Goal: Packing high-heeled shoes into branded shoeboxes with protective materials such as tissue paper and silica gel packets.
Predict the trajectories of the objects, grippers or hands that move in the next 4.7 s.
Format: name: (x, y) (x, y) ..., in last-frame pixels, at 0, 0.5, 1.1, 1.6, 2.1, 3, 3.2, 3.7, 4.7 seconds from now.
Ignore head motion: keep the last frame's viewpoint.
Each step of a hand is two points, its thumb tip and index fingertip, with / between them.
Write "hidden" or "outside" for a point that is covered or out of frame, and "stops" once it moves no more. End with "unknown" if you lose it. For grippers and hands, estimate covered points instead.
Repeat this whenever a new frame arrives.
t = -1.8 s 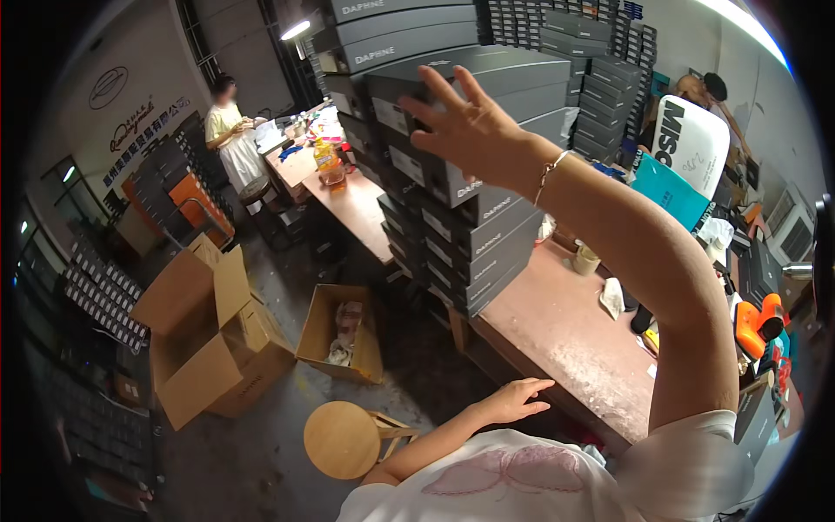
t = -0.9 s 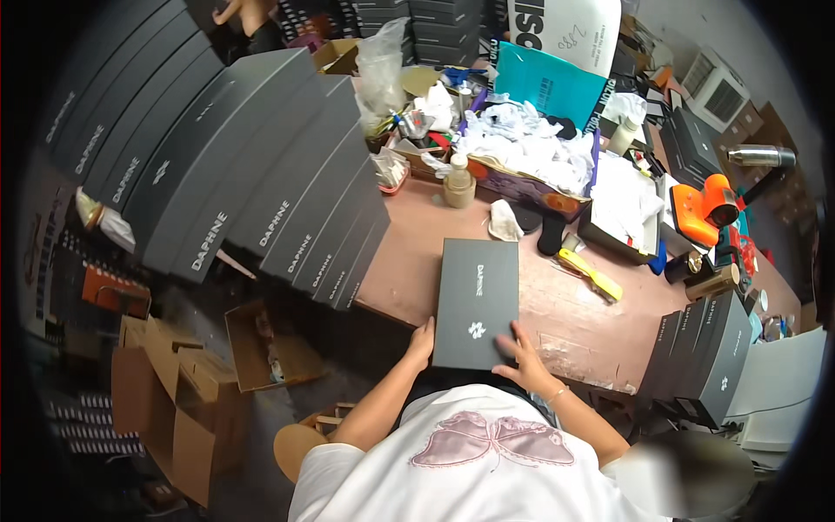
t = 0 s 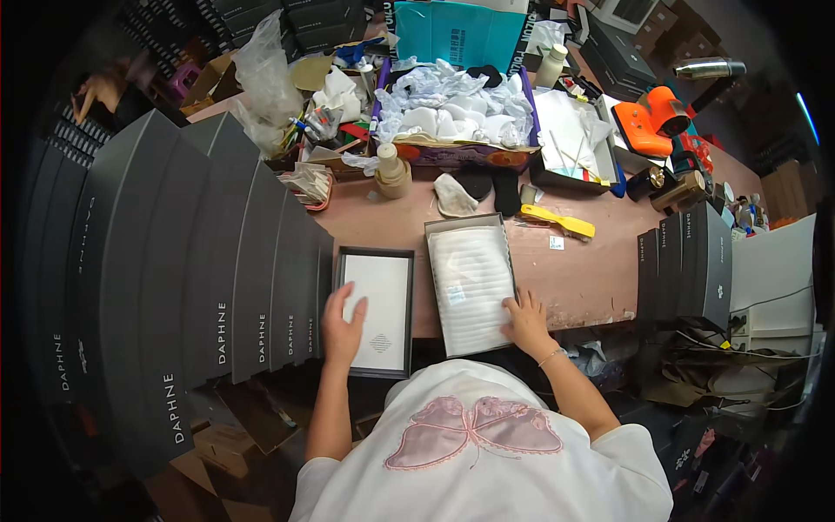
dark gray shoebox lid: (374, 312) (359, 329) stops
ribbed white foam sheet: (471, 286) (396, 298) (396, 292) (396, 292) (396, 292) (396, 292) (396, 292) (404, 286) (443, 245)
white paper tags: hidden (464, 266) (471, 264) (418, 320) (455, 316) hidden hidden hidden hidden
white tissue shoe bag: hidden (482, 260) (482, 260) (480, 268) (483, 258) (543, 256) (554, 253) (548, 316) (548, 316)
left hand: (363, 302)/(351, 284) (469, 312)/(463, 291) (454, 298)/(454, 284) (422, 304)/(430, 301) (472, 318)/(461, 305) (486, 300)/(439, 282) (488, 303)/(464, 278) (463, 300)/(442, 280) (467, 283)/(443, 260)
right hand: (505, 327)/(509, 307) (443, 340)/(429, 314) (473, 290)/(472, 284) (467, 320)/(468, 309) (493, 303)/(497, 288) (573, 267)/(562, 259) (575, 262)/(562, 262) (493, 309)/(483, 285) (535, 272)/(533, 269)

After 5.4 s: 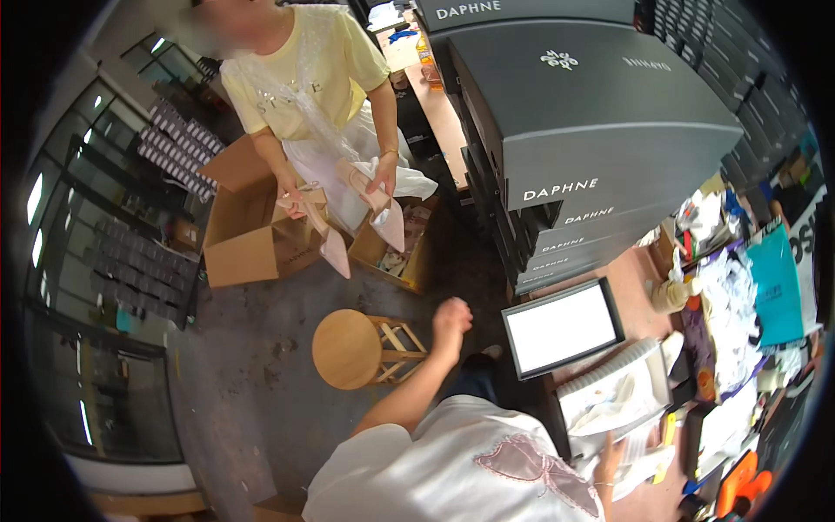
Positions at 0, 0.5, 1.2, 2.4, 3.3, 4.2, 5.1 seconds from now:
pink pointed high heel: (376, 206) (373, 208) (511, 382) (563, 396) (515, 366) (382, 255) (346, 226)
left hand: (460, 305)/(464, 308) (384, 226)/(387, 217) (499, 359)/(497, 383) (501, 318)/(518, 318) (512, 322)/(514, 298) (424, 253)/(415, 228) (419, 235)/(415, 215)
right hand: (613, 435)/(623, 429) (537, 396)/(551, 380) (538, 435)/(550, 409) (484, 432)/(520, 420) (477, 421)/(492, 405) (462, 388)/(471, 375) (395, 325)/(392, 296)

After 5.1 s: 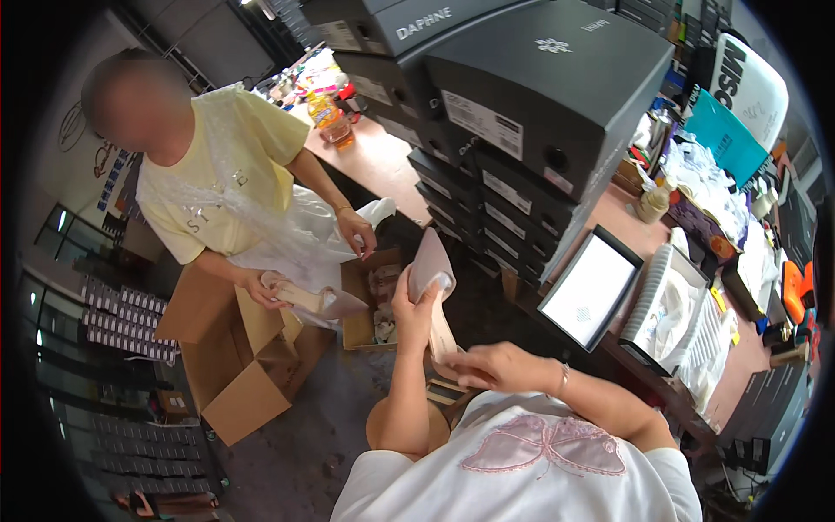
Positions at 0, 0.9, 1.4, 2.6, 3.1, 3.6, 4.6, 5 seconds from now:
cream high heel with ribbon: hidden hidden (661, 307) (657, 277) (680, 277) (695, 308) (645, 323) (640, 333)
white tissue shoe bag: (671, 311) (671, 311) (661, 313) (664, 282) (694, 266) (630, 223) stops
pink pointed high heel: (434, 298) (354, 231) hidden hidden hidden hidden hidden hidden
white foam toe insert: hidden hidden hidden hidden hidden hidden (651, 303) (669, 292)
crumpled tissue wad: hidden hidden hidden hidden hidden (695, 331) (670, 305) (665, 286)
left hand: (435, 281)/(416, 264) (326, 231)/(334, 220) (555, 335)/(553, 328) (635, 249)/(644, 250) (687, 203)/(688, 216) (630, 267)/(623, 258) (634, 299)/(645, 318) (633, 298)/(643, 313)
right hand: (469, 377)/(450, 352) (577, 377)/(577, 366) (662, 318)/(680, 293) (673, 325)/(674, 300) (699, 317)/(704, 306) (716, 334)/(715, 332) (677, 306)/(683, 300) (648, 322)/(651, 315)

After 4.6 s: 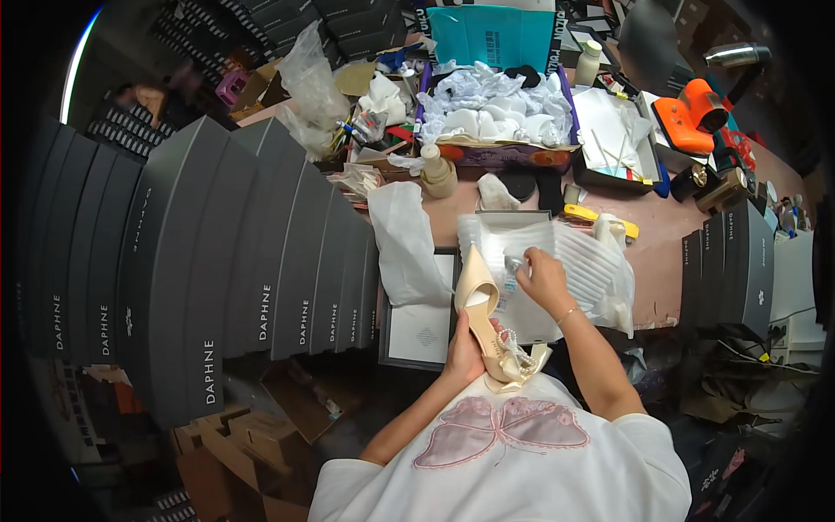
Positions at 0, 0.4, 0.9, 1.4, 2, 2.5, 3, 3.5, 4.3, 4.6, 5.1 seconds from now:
cream high heel with ribbon: (485, 320) (500, 338) (490, 356) (478, 368) (487, 363) (467, 322) (497, 324) (468, 312) (481, 328) (459, 316) (492, 315)
white foam toe insert: (478, 299) (492, 274) (510, 243) (510, 243) (510, 243) (515, 232) (476, 294) (457, 312) (464, 308) (453, 302) hidden
crumpled tissue wad: (519, 265) (501, 250) (501, 250) (501, 250) (501, 250) (501, 250) (501, 250) (501, 250) (501, 250) (496, 244) (483, 298)
left hand: (453, 310)/(485, 311) (449, 313)/(481, 306) (436, 307)/(469, 298) (430, 272)/(447, 277) (437, 283)/(460, 284) (427, 323)/(469, 314) (459, 314)/(480, 309) (452, 322)/(465, 315) (454, 316)/(476, 314) (440, 312)/(468, 312) (465, 305)/(491, 312)
right hand: (517, 276)/(522, 263) (484, 321)/(483, 312) (442, 312)/(450, 295) (426, 328)/(441, 320) (453, 363)/(451, 349) (510, 251)/(515, 245) (479, 329)/(485, 323) (478, 300)/(481, 295) (471, 305)/(463, 270) (493, 261)/(497, 244) (490, 312)/(496, 285)

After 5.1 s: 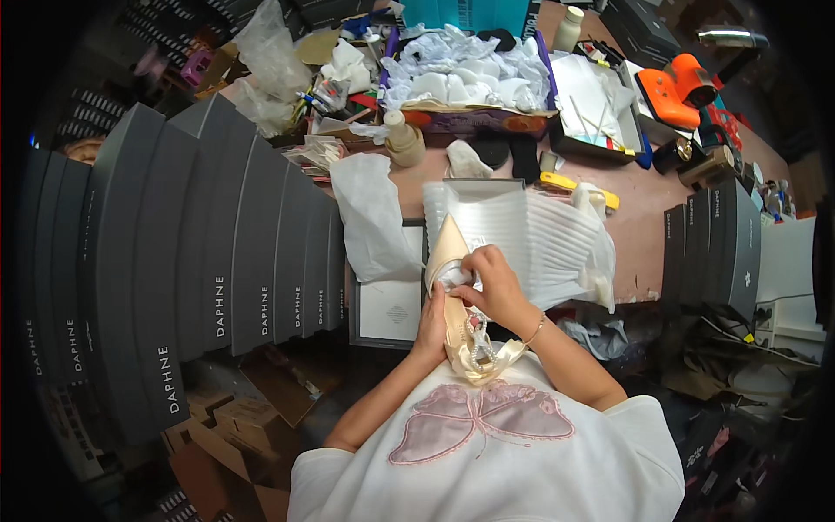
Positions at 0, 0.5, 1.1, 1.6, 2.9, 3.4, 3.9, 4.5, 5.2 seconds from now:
cream high heel with ribbon: (458, 311) (527, 265) (491, 277) (536, 290) (477, 292) stops
cream high heel with ribbon: hidden hidden hidden hidden (656, 262) (472, 237) (438, 276) (503, 247) (458, 326)
white tissue shoe bag: (598, 248) (598, 248) (598, 248) (598, 248) (657, 258) (463, 241) (405, 309) (386, 211) (378, 219)
crumpled tissue wad: (454, 274) (458, 255) (463, 230) hidden (488, 245) stops
crumpled tissue wad: hidden hidden hidden hidden hidden hidden hidden (541, 256) (442, 294)
left hand: (435, 282)/(464, 288) (441, 260)/(476, 256) (424, 238)/(453, 232) (435, 253)/(436, 242) (444, 254)/(430, 224) (435, 258)/(437, 238) (374, 270)/(398, 258) (408, 270)/(402, 237) (425, 294)/(451, 289)
right hand: (463, 288)/(468, 260) (472, 260)/(501, 194) (489, 335)/(484, 289) (570, 288)/(543, 283) (667, 277)/(663, 276) (510, 250)/(528, 202) (471, 292)/(462, 262) (544, 262)/(541, 237) (437, 300)/(441, 291)

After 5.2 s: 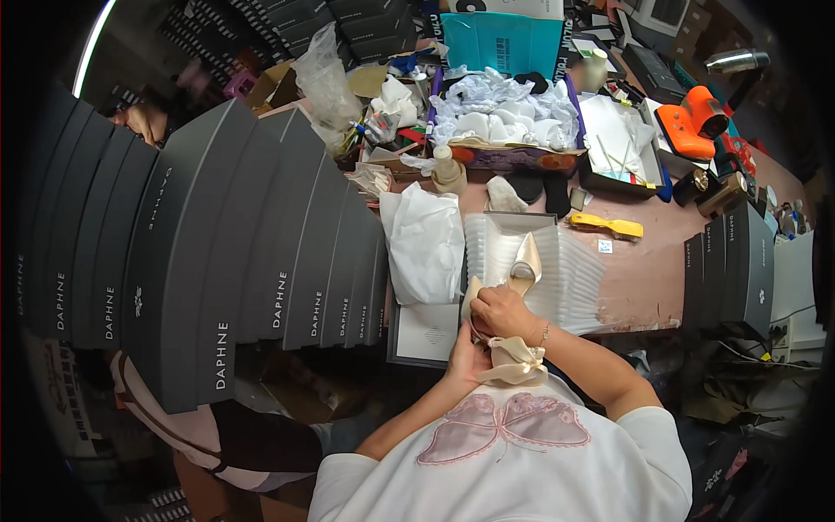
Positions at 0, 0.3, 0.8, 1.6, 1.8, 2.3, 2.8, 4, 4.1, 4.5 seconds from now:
cream high heel with ribbon: (493, 345) (472, 332) (468, 332) (475, 330) (479, 328) (471, 338) (484, 327) (473, 308) (462, 322) (461, 325)
white foam toe insert: hidden (460, 310) (456, 310) (520, 256) (509, 236) (509, 236) (509, 236) (509, 236) (509, 236) (501, 228)
crumpled tissue wad: (480, 313) (512, 253) (506, 237) (506, 237) hidden hidden hidden hidden hidden hidden
left hand: (464, 313)/(488, 311) (436, 310)/(467, 302) (433, 311)/(466, 302) (437, 309)/(477, 306) (446, 305)/(480, 298) (441, 271)/(449, 274) (450, 262)/(463, 266) (436, 301)/(471, 291) (423, 307)/(460, 298) (423, 304)/(465, 299)
right hand: (476, 319)/(480, 310) (506, 270)/(513, 263) (498, 330)/(499, 321) (512, 296)/(515, 282) (453, 316)/(460, 309) (432, 325)/(446, 313) (449, 337)/(456, 307) (452, 333)/(457, 308) (462, 336)/(455, 324) (508, 232)/(497, 226)

